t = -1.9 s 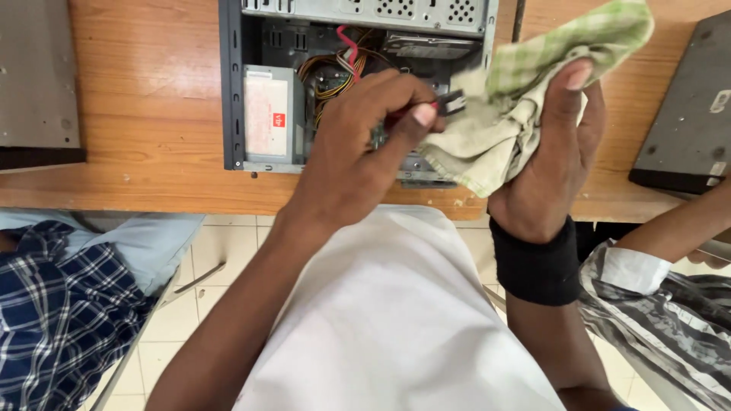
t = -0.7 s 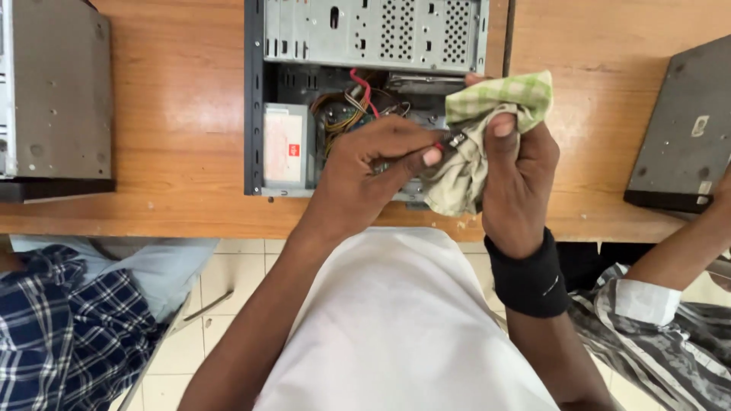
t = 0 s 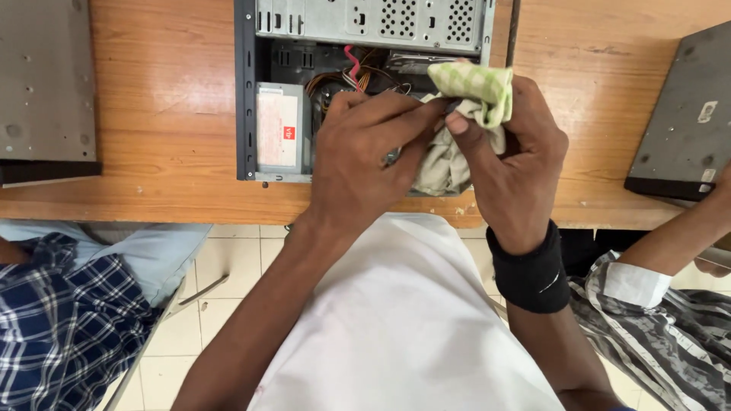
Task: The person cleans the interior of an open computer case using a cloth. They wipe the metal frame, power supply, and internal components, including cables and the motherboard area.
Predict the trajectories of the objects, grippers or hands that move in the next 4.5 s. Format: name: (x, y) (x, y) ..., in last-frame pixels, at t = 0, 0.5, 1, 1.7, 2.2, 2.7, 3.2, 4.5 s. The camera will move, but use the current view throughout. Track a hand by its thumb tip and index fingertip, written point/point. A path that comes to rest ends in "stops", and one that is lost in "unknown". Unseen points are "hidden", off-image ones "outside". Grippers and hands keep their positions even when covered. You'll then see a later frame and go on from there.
green checked cloth: (466, 116) (470, 128) (461, 135) (468, 126) (468, 138) (468, 119) (442, 135) (421, 134)
red SATA cable: (363, 96) (368, 95) (373, 99) (381, 76) (375, 94) (366, 88) (366, 100) (356, 95)
left hand: (429, 129)/(441, 100) (441, 147)/(443, 119) (442, 155)/(444, 125) (391, 101)/(400, 91) (433, 136)/(441, 114) (429, 128)/(425, 105) (428, 136)/(428, 120) (403, 144)/(404, 119)
right hand: (451, 113)/(461, 86) (480, 116)/(471, 103) (457, 132)/(462, 108) (522, 85)/(466, 70) (495, 97)/(470, 77) (496, 116)/(478, 107) (457, 103)/(441, 109) (428, 138)/(427, 99)

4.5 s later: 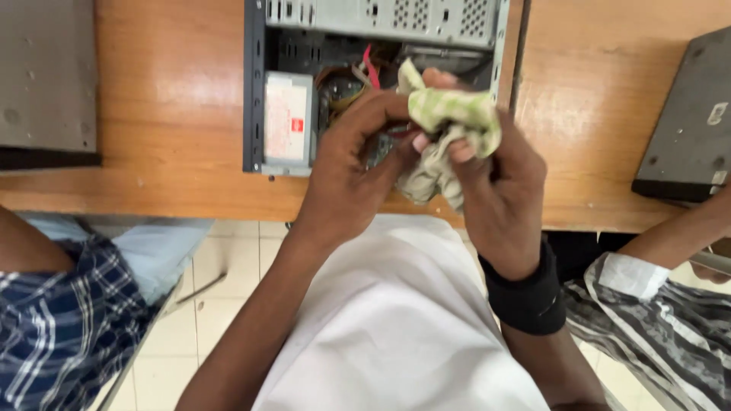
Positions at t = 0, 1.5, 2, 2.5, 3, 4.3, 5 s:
green checked cloth: (445, 131) (445, 150) (445, 137) (441, 146) (424, 146) (434, 135) (419, 131)
red SATA cable: (377, 89) (374, 95) (372, 82) (363, 92) (355, 97) (377, 91) (374, 100)
left hand: (424, 141)/(426, 115) (421, 131)/(428, 111) (422, 112)/(429, 95) (401, 125)/(408, 110) (399, 130)/(404, 112) (409, 128)/(417, 114) (404, 145)/(378, 130)
right hand: (455, 136)/(451, 95) (444, 137)/(457, 115) (453, 115)/(462, 97) (455, 141)/(450, 122) (436, 138)/(436, 122) (439, 128)/(452, 111) (417, 127)/(433, 95)

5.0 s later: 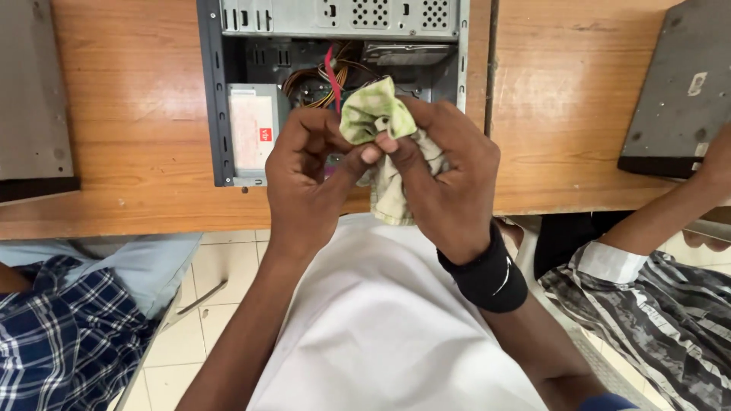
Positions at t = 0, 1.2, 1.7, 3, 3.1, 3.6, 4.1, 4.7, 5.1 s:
green checked cloth: (385, 137) (358, 124) (389, 121) (399, 102) (401, 105) (409, 118) (372, 138) (432, 107) (420, 112)
red SATA cable: (339, 110) (335, 55) (346, 91) (326, 96) (321, 104) (323, 99) (349, 69) (352, 106) (341, 98)
left hand: (373, 151)/(346, 138) (351, 153)/(350, 131) (380, 164)/(383, 148) (373, 140)/(377, 108) (371, 147)/(380, 114) (376, 128)/(374, 113) (352, 161)/(356, 111) (385, 157)/(386, 130) (389, 142)/(382, 118)
right hand: (383, 133)/(396, 100) (362, 174)/(372, 104) (405, 126)/(405, 116) (393, 108)/(399, 112) (395, 109)/(398, 112) (432, 98)/(412, 101) (393, 148)/(385, 112) (468, 76)/(437, 75) (422, 110)/(418, 98)

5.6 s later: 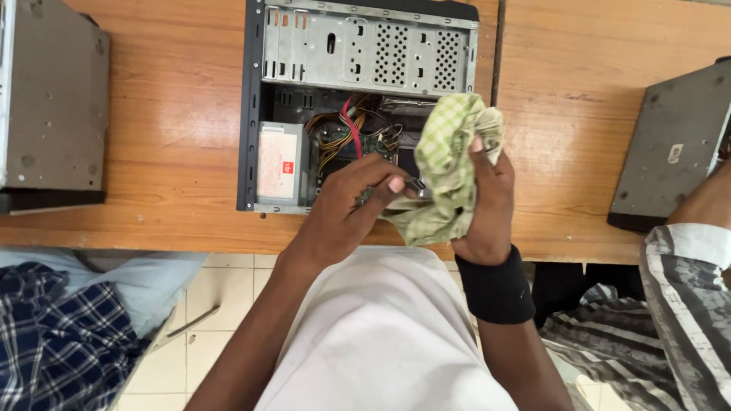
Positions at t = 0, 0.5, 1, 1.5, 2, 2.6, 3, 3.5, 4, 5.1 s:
green checked cloth: (448, 166) (454, 170) (437, 168) (426, 177) (406, 156) (380, 167) (375, 166) (340, 142) (316, 130) (318, 141)
red SATA cable: (360, 154) (346, 149) (347, 148) (354, 142) (386, 142) (362, 147) (362, 124) (319, 99) (253, 110) (251, 129)
left hand: (401, 181)/(408, 189) (409, 181)/(406, 175) (412, 181)/(409, 175) (403, 179)/(407, 166) (376, 144)/(391, 136) (340, 128)/(358, 126) (358, 135)/(379, 126) (285, 108)/(316, 99) (107, 84)/(140, 104) (123, 92)/(209, 62)
right hand: (479, 140)/(457, 130) (461, 158)/(472, 138) (432, 166)/(444, 163) (442, 188)/(434, 141) (396, 155)/(386, 139) (372, 165)/(369, 157) (367, 152)/(362, 141) (338, 140)/(332, 112) (308, 133)/(311, 109) (310, 147)/(312, 134)

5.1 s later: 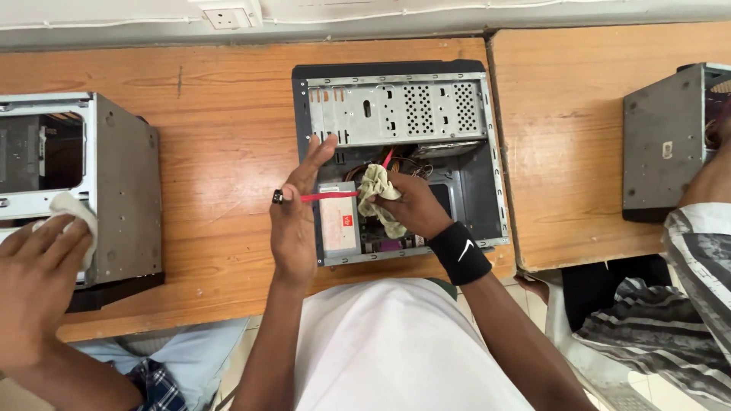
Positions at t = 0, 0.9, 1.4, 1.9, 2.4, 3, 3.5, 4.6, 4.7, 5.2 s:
green checked cloth: (377, 194) (365, 195) (377, 206) (418, 197) (375, 183) (370, 212) (375, 182) (379, 183) stops
red SATA cable: (340, 195) (328, 196) (342, 202) (347, 185) (366, 191) (349, 217) (356, 196) (363, 194) (355, 192) (348, 199)
left hand: (286, 188)/(331, 152) (287, 187)/(338, 197) (285, 176)/(307, 215) (302, 186)/(307, 232) (361, 210)/(337, 236) (368, 195)/(350, 188) (359, 196)/(365, 204) (368, 199)/(373, 183) (361, 196)/(363, 182) (350, 205)/(355, 193)
right hand: (371, 200)/(370, 188) (366, 205)/(359, 183) (372, 211)/(364, 190) (437, 182)/(417, 184) (379, 163)/(360, 169) (366, 193)/(346, 192) (376, 158)/(363, 160) (381, 158)/(370, 162) (378, 154)/(366, 156) (385, 156)/(375, 161)

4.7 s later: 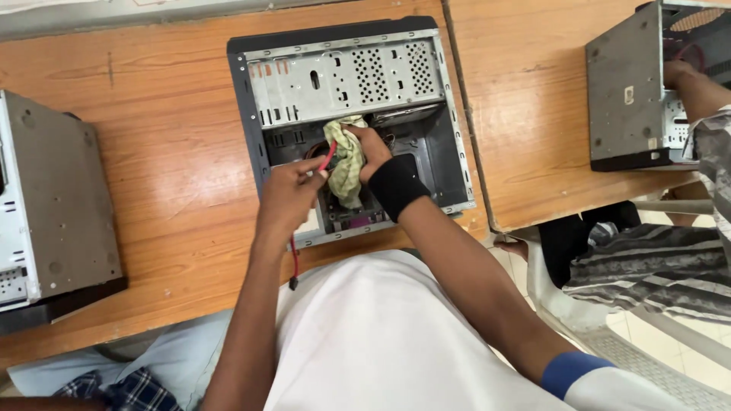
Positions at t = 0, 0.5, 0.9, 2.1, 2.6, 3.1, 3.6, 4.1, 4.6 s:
green checked cloth: (345, 158) (349, 161) (347, 176) (364, 189) (349, 172) (350, 158) (342, 174) (367, 159) (357, 199)
red SATA cable: (321, 169) (315, 177) (319, 184) (337, 195) (319, 191) (315, 176) (312, 173) (333, 181) (318, 194)
left hand: (324, 172)/(326, 157) (314, 183)/(319, 169) (314, 188)/(323, 176) (328, 200)/(339, 190) (314, 201)/(324, 183) (301, 185)/(314, 169) (302, 180)/(315, 167) (330, 188)/(339, 165) (314, 202)/(325, 170)
right hand: (343, 126)/(331, 130) (351, 127)/(341, 134) (346, 151)/(335, 159) (370, 160)/(356, 164) (353, 143)/(338, 154) (352, 130)/(337, 140) (344, 143)/(326, 154) (371, 132)/(350, 137) (353, 178)/(333, 180)

